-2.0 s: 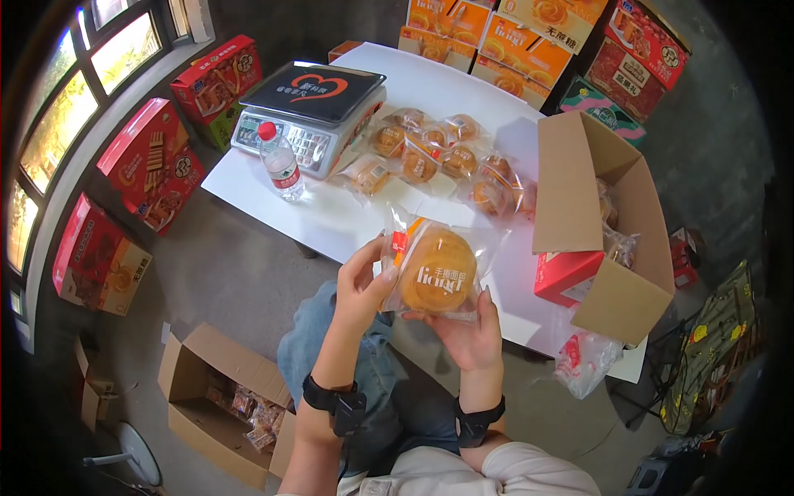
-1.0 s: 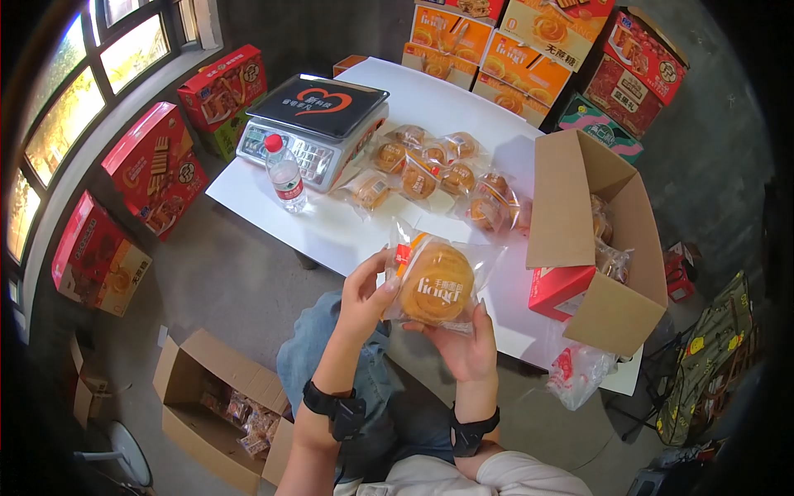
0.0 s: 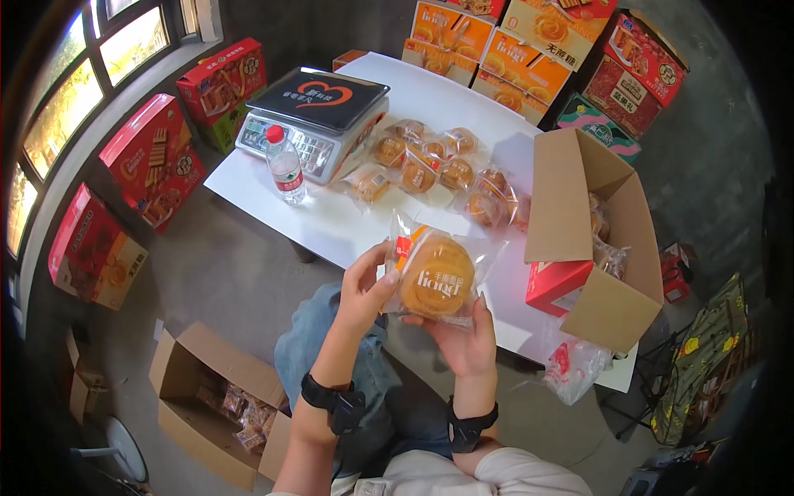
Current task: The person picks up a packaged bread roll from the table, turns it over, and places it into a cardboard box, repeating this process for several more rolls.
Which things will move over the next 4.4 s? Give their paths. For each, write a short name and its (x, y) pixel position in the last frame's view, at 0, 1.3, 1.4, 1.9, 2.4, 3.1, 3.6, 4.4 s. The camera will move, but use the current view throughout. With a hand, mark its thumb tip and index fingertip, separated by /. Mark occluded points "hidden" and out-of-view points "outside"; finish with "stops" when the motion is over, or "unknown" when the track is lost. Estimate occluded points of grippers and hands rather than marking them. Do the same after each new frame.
packaged bread roll: (437, 274) (610, 226) stops
packaged bread roll: (417, 174) (417, 174) (417, 174) (417, 174) (415, 173) (415, 182) (417, 184) (424, 197)
left hand: (394, 276)/(398, 248) (303, 241)/(324, 223) (293, 243)/(315, 223) (286, 235)/(308, 224) (291, 232)/(315, 221) (302, 232)/(324, 222) (307, 236)/(327, 226) (392, 259)/(355, 221)
right hand: (485, 295)/(441, 267) (502, 254)/(491, 254) (477, 234)/(472, 239) (432, 157)/(459, 154) (423, 192)/(445, 154) (421, 198)/(435, 193) (440, 204)/(451, 183) (447, 240)/(457, 238)

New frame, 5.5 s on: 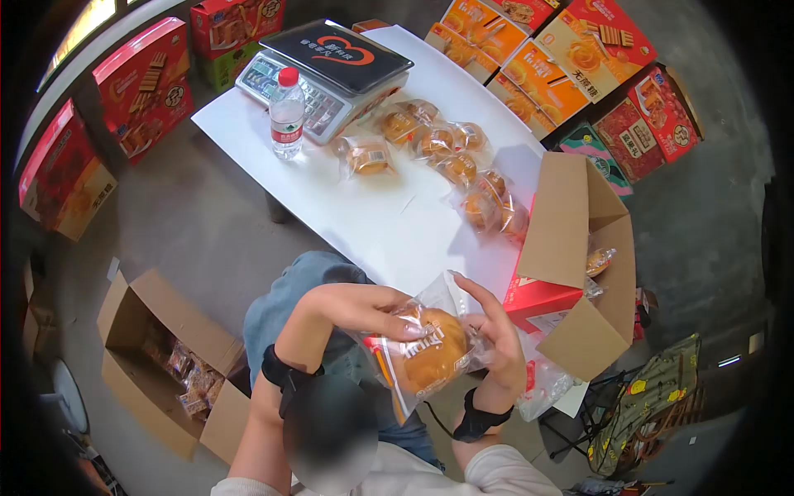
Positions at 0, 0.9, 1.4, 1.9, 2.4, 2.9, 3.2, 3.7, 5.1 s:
packaged bread roll: (424, 348) (437, 315) (483, 314) (602, 268) (595, 265) stops
packaged bread roll: (367, 157) (367, 157) (367, 157) (367, 157) (367, 157) (367, 157) (364, 155) (370, 190) (415, 271)
left hand: (412, 335)/(423, 325) (394, 295)/(409, 300) (424, 279)/(430, 307) (427, 281)/(395, 291) (396, 269)/(375, 273) (353, 235)/(346, 242) unknown
right hand: (486, 349)/(477, 274) (465, 356)/(483, 308) (505, 351)/(529, 311) (592, 293)/(608, 279) (432, 227)/(420, 235) (336, 186)/(338, 172) (341, 180)/(346, 169) (428, 196)/(418, 195) (478, 297)/(451, 300)

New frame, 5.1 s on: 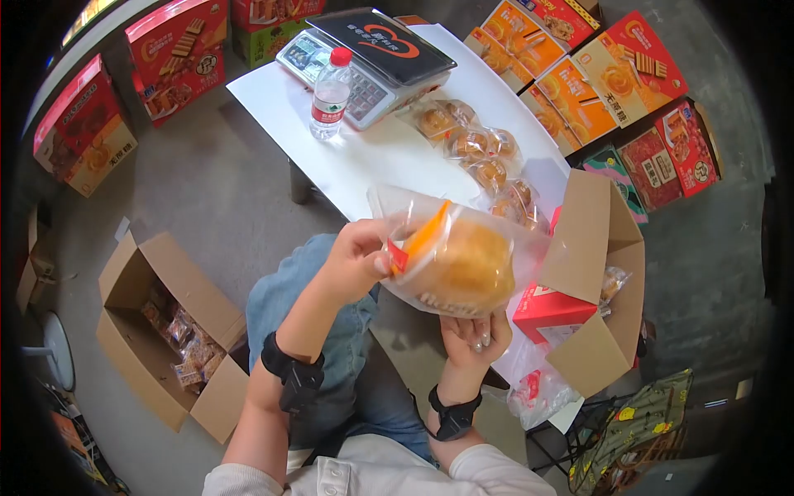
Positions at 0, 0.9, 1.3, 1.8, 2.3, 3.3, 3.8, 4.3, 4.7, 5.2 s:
packaged bread roll: (462, 263) (642, 312) (612, 290) stops
packaged bread roll: (507, 216) (507, 216) (507, 216) (507, 216) (506, 214) (480, 283) stops
left hand: (382, 228)/(414, 233) (421, 282)/(410, 272) (433, 277)/(413, 273) (428, 276)/(418, 267) (423, 275)/(412, 267) (446, 268)/(437, 274) (459, 288)/(453, 277) (457, 290)/(448, 279) stops
right hand: (515, 296)/(491, 295) (630, 308)/(663, 326) (617, 304)/(645, 303) (614, 306)/(637, 302) (481, 219)/(507, 196) (528, 285)/(502, 256) (534, 289)/(508, 259) unknown

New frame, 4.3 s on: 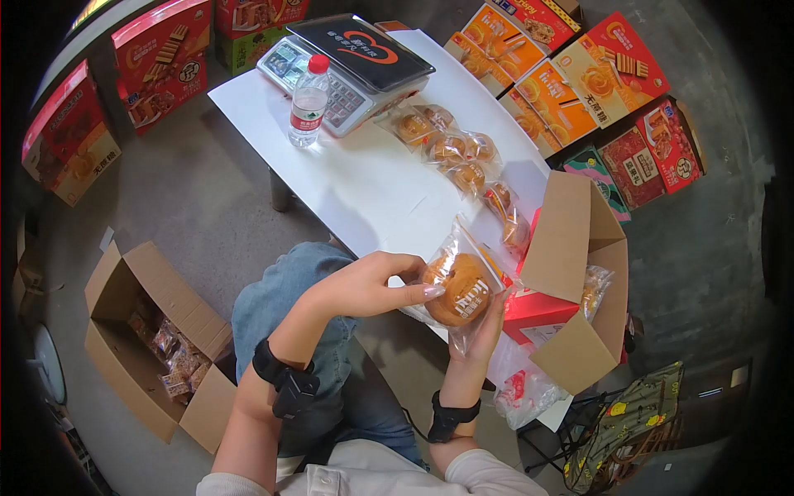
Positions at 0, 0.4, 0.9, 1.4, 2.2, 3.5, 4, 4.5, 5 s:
packaged bread roll: (458, 289) (456, 289) (454, 290) (457, 296) (463, 330) (621, 309) (600, 304) (593, 301) (593, 301)
left hand: (433, 293)/(425, 283) (431, 293)/(423, 283) (430, 288)/(421, 285) (430, 290)/(416, 294) (440, 298)/(423, 308) (424, 244)/(438, 261) (410, 228)/(430, 250) (402, 223)/(422, 242) (394, 220)/(417, 240)

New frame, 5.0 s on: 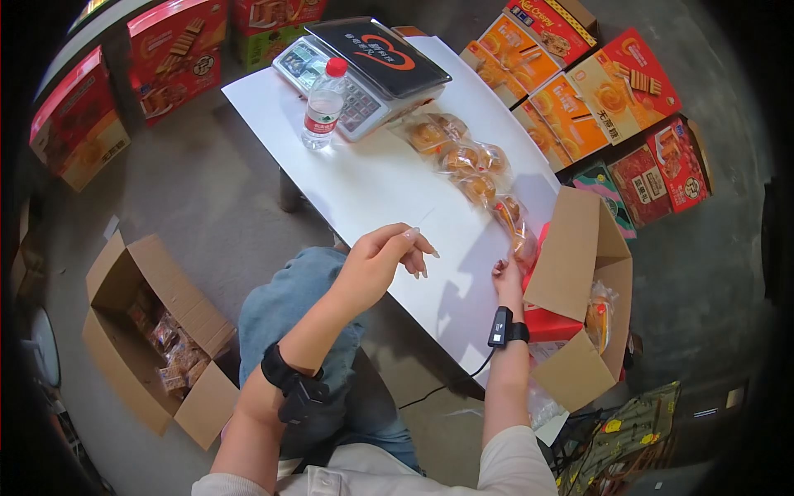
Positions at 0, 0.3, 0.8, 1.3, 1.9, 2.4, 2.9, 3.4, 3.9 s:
packaged bread roll: (524, 247) (518, 249) (442, 302) (438, 304) (427, 288) (434, 295) (421, 292) (423, 297) (446, 298)
left hand: (407, 232)/(429, 254) (407, 231)/(428, 248) (415, 237)/(422, 221) (429, 259)/(429, 243) (422, 243)/(419, 224) (414, 244)/(412, 220) (408, 243)/(406, 220) (420, 256)/(411, 226) (421, 254)/(429, 245)
right hand: (512, 250)/(506, 258) (513, 255)/(505, 262) (484, 310)/(482, 335) (487, 307)/(486, 332) (506, 305)/(480, 331) (449, 329)/(437, 298) (440, 324)/(420, 307) (449, 321)/(440, 289) (468, 321)/(475, 292)

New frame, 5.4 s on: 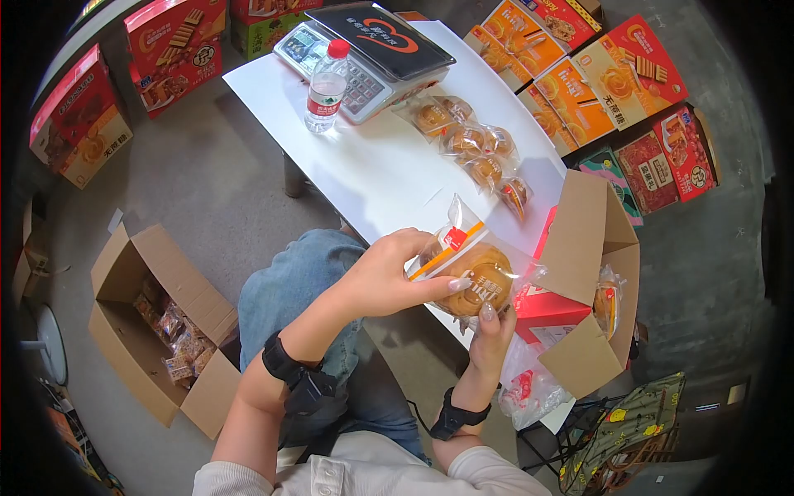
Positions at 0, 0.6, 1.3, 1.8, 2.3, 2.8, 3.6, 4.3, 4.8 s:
packaged bread roll: (471, 279) (481, 287) (489, 291) (494, 296) (623, 299) (618, 273) (475, 203) (623, 270) (606, 249)
left hand: (454, 290)/(441, 254) (461, 299)/(447, 267) (464, 297)/(453, 271) (470, 306)/(455, 278) (458, 270)/(443, 262) (456, 273)/(445, 266) (431, 258)/(425, 254) (426, 255)/(420, 252) (408, 253)/(398, 240)
right hand: (485, 303)/(485, 275) (493, 311)/(497, 279) (492, 317)/(495, 281) (497, 322)/(499, 285) (633, 325)/(613, 300) (630, 319)/(612, 291) (463, 204)/(495, 180) (608, 269)/(640, 266) (507, 152)/(523, 137)

